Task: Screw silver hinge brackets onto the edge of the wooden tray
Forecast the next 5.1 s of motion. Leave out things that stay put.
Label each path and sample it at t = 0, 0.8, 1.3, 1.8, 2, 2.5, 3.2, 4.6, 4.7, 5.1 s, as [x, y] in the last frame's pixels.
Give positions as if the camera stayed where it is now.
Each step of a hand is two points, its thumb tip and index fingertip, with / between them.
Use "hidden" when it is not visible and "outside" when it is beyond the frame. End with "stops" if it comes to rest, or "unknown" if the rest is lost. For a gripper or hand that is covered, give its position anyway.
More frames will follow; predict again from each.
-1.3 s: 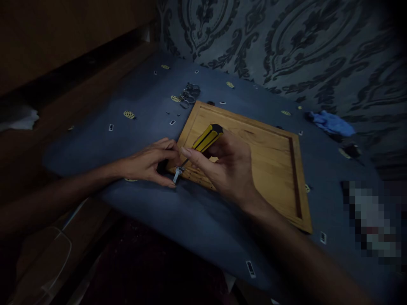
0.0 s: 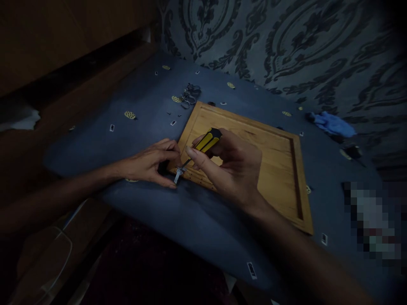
yellow and black screwdriver: [202, 146] [219, 139] [203, 144] [201, 146] [202, 146] [228, 131] [204, 143] [206, 143] [206, 143] [203, 144]
right hand: [183, 149]/[197, 157] [191, 139]/[210, 147] [186, 146]/[198, 156] [182, 147]/[201, 158] [182, 148]/[199, 159] [204, 125]/[218, 137] [184, 143]/[200, 150] [185, 145]/[199, 152] stops

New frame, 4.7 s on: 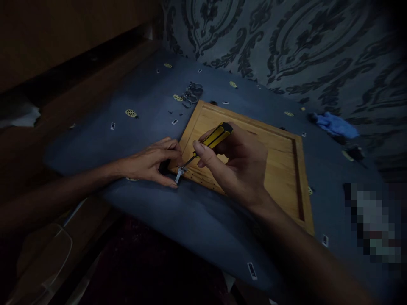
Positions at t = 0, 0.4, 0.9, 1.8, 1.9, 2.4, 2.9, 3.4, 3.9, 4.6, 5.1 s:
yellow and black screwdriver: [209, 142] [205, 143] [205, 144] [206, 142] [206, 143] [206, 142] [198, 141] [169, 132] [163, 137] [181, 141] [181, 141]
left hand: [180, 188]/[176, 171] [180, 188]/[180, 170] [180, 188]/[179, 170] [181, 189]/[176, 171] [181, 189]/[178, 170] [191, 152]/[195, 129] [203, 155]/[207, 134] [179, 136]/[167, 124] [162, 134]/[151, 130] [180, 189]/[183, 167] [180, 190]/[181, 169]
right hand: [188, 145]/[202, 152] [187, 145]/[199, 153] [185, 147]/[202, 157] [190, 142]/[203, 153] [188, 143]/[203, 154] [189, 143]/[206, 156] [186, 144]/[195, 152] [194, 162]/[190, 153] [198, 169]/[193, 166] [194, 175]/[190, 172] [196, 172]/[192, 173]

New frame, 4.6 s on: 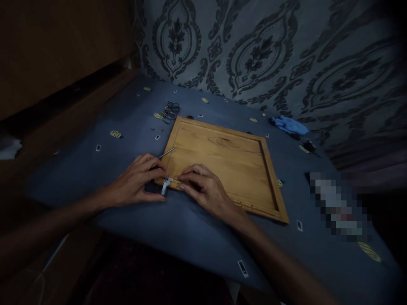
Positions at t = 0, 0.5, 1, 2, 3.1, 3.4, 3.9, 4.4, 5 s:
small dark screw: [162, 130] [162, 130] [162, 130] [170, 122] [169, 178] stops
right hand: [179, 184]/[176, 182] [180, 181]/[177, 183] [180, 147]/[182, 156] [169, 124]/[169, 125] [169, 178]/[168, 181] [167, 179]/[165, 182] stops

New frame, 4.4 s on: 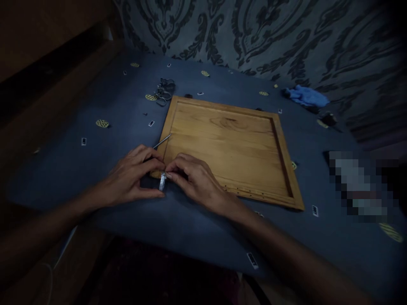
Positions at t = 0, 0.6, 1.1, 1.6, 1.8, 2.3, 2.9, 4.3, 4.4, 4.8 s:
right hand: [164, 172]/[165, 175] [165, 174]/[163, 176] [167, 175]/[167, 178] [164, 172]/[168, 178] [163, 173]/[168, 177] [161, 170]/[166, 175] [161, 166]/[167, 174] [173, 182]/[168, 174] stops

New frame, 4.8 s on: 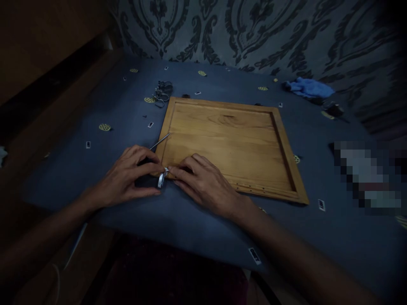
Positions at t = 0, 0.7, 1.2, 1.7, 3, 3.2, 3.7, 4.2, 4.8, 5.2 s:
small dark screw: [168, 169] [168, 186] [168, 186] [167, 185] [191, 152] [181, 159] [168, 172] [165, 172] stops
right hand: [174, 180]/[168, 171] [173, 179]/[166, 171] [174, 179]/[167, 172] [169, 181]/[168, 186] [194, 155]/[187, 154] [179, 160]/[176, 160] [166, 173]/[167, 174] [165, 172]/[165, 176] [165, 171]/[160, 177] [165, 172]/[161, 177]

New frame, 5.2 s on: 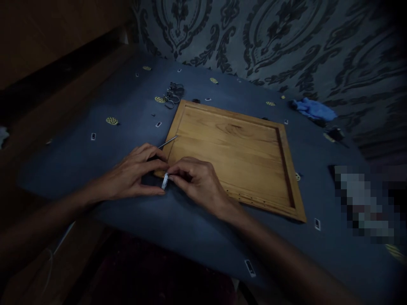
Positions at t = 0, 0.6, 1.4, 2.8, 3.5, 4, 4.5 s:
yellow and black screwdriver: [165, 143] [165, 143] [165, 143] [165, 143] [165, 143] [159, 142] [153, 142]
right hand: [169, 174]/[165, 178] [169, 172]/[166, 177] [168, 173]/[167, 176] [169, 171]/[166, 177] [170, 176]/[163, 169] [163, 150]/[155, 153] [170, 141]/[166, 147]

